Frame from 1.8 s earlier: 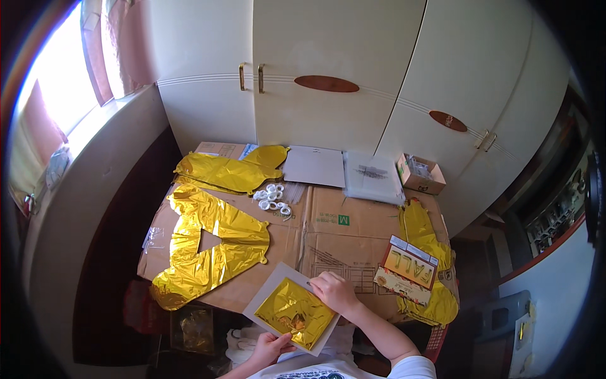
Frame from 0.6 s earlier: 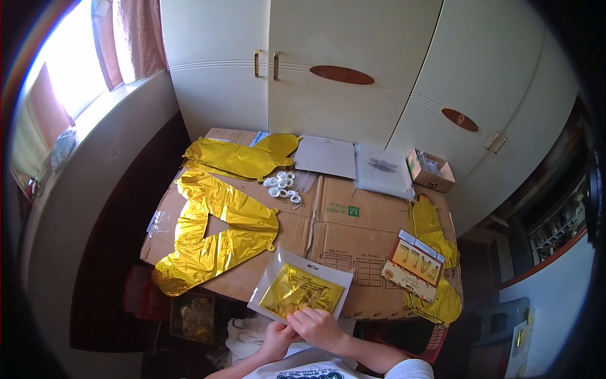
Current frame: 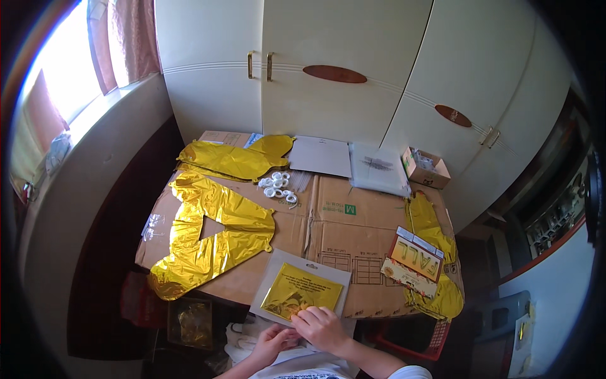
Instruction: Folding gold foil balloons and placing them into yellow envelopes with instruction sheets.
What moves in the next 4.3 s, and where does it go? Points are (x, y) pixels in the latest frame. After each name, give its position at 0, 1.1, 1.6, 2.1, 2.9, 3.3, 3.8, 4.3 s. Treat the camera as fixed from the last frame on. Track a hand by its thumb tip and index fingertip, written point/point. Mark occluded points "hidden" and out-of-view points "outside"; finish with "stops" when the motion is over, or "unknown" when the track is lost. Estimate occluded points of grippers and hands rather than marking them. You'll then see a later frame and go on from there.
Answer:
clear packet with backing card and folded gold balloon: (300, 292) (318, 276) (319, 272) (321, 265) (334, 247) (340, 242) (338, 244) (333, 246)
small white ribbon roll: (291, 198) (291, 198) (291, 198) (291, 198) (289, 194) (318, 246) (334, 257) hidden
left hand: (286, 329)/(291, 329) (307, 333)/(310, 321) (301, 323)/(307, 309) (311, 310)/(316, 294) (287, 203)/(285, 202) (306, 250)/(309, 248) (329, 283)/(327, 270) (338, 289)/(328, 266)
right hand: (298, 327)/(296, 319) (327, 313)/(327, 300) (334, 309)/(328, 299) (331, 298)/(325, 283) (347, 259)/(341, 249) (353, 252)/(347, 244) (351, 257)/(344, 245) (340, 265)/(338, 254)

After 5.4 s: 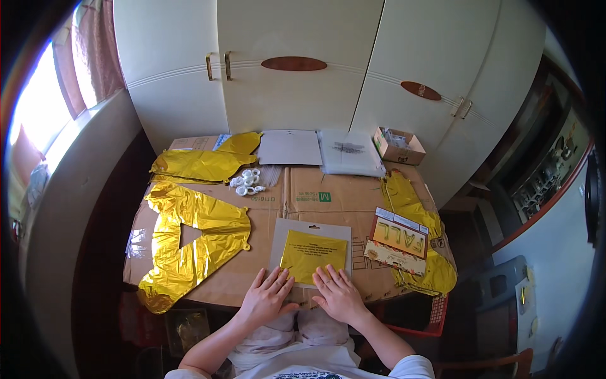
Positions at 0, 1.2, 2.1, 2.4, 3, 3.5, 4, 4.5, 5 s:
clear plastic straw: hidden hidden hidden hidden hidden (271, 256) (278, 268) hidden hidden
left hand: (296, 305)/(292, 278) (303, 308)/(301, 285) (304, 310)/(301, 291) (259, 238)/(260, 233) (267, 180)/(264, 178) (264, 253)/(259, 252) (273, 276)/(266, 278) (274, 270)/(267, 272) (276, 271)/(270, 274)
right hand: (314, 298)/(316, 274) (324, 290)/(324, 285) (318, 294)/(321, 283) (307, 291)/(303, 270) (300, 279)/(301, 260) (300, 278)/(301, 260) (300, 279)/(301, 258) (297, 282)/(298, 259) unknown

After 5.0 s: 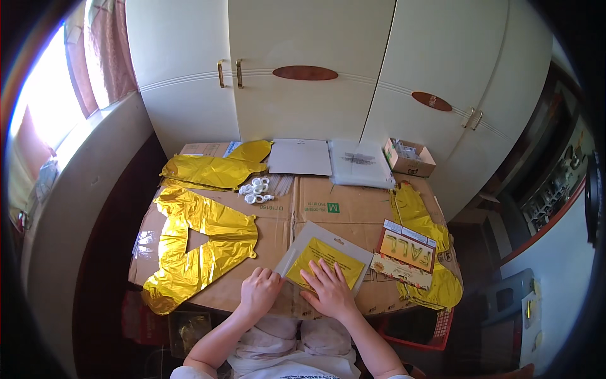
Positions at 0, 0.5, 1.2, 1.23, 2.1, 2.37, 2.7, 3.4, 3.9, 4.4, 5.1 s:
left hand: (281, 279)/(275, 282) (283, 283)/(280, 276) (293, 293)/(291, 271) (294, 293)/(292, 271) (299, 293)/(295, 269) (300, 283)/(299, 254) (304, 285)/(303, 254) (301, 284)/(301, 253) (273, 313)/(284, 300) (274, 314)/(284, 303) (278, 316)/(284, 302)

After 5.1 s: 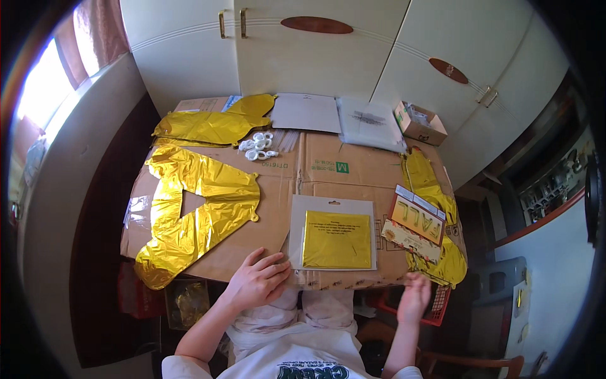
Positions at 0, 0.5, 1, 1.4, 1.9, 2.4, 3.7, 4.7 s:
clear packet with backing card and folded gold balloon: (332, 234) (333, 236) (332, 246) stops
left hand: (282, 286)/(289, 270) (283, 289)/(290, 273) (285, 289)/(289, 283) (290, 286)/(290, 282) (288, 279)/(286, 281) (288, 276)/(285, 278) (328, 308)/(332, 279) (316, 303)/(298, 268)
right hand: (419, 279)/(416, 278) (391, 299)/(412, 275) (362, 295)/(368, 280) (362, 289)/(370, 286) (364, 285)/(369, 286) (365, 283)/(369, 287) (363, 283)/(362, 278) (364, 295)/(363, 275)

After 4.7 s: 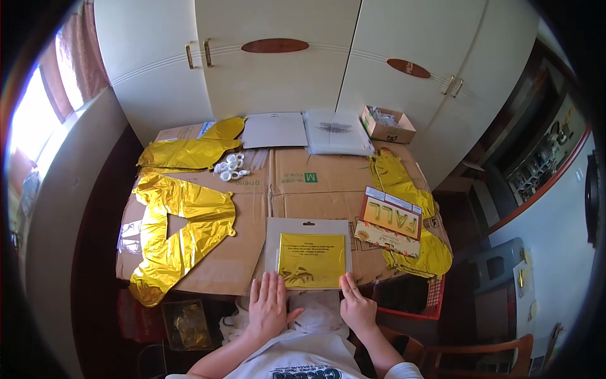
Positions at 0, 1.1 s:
clear packet with backing card and folded gold balloon: (309, 254) (323, 316)
left hand: (301, 308)/(279, 277) (280, 331)/(281, 329)
right hand: (348, 296)/(342, 277) (349, 339)/(344, 324)

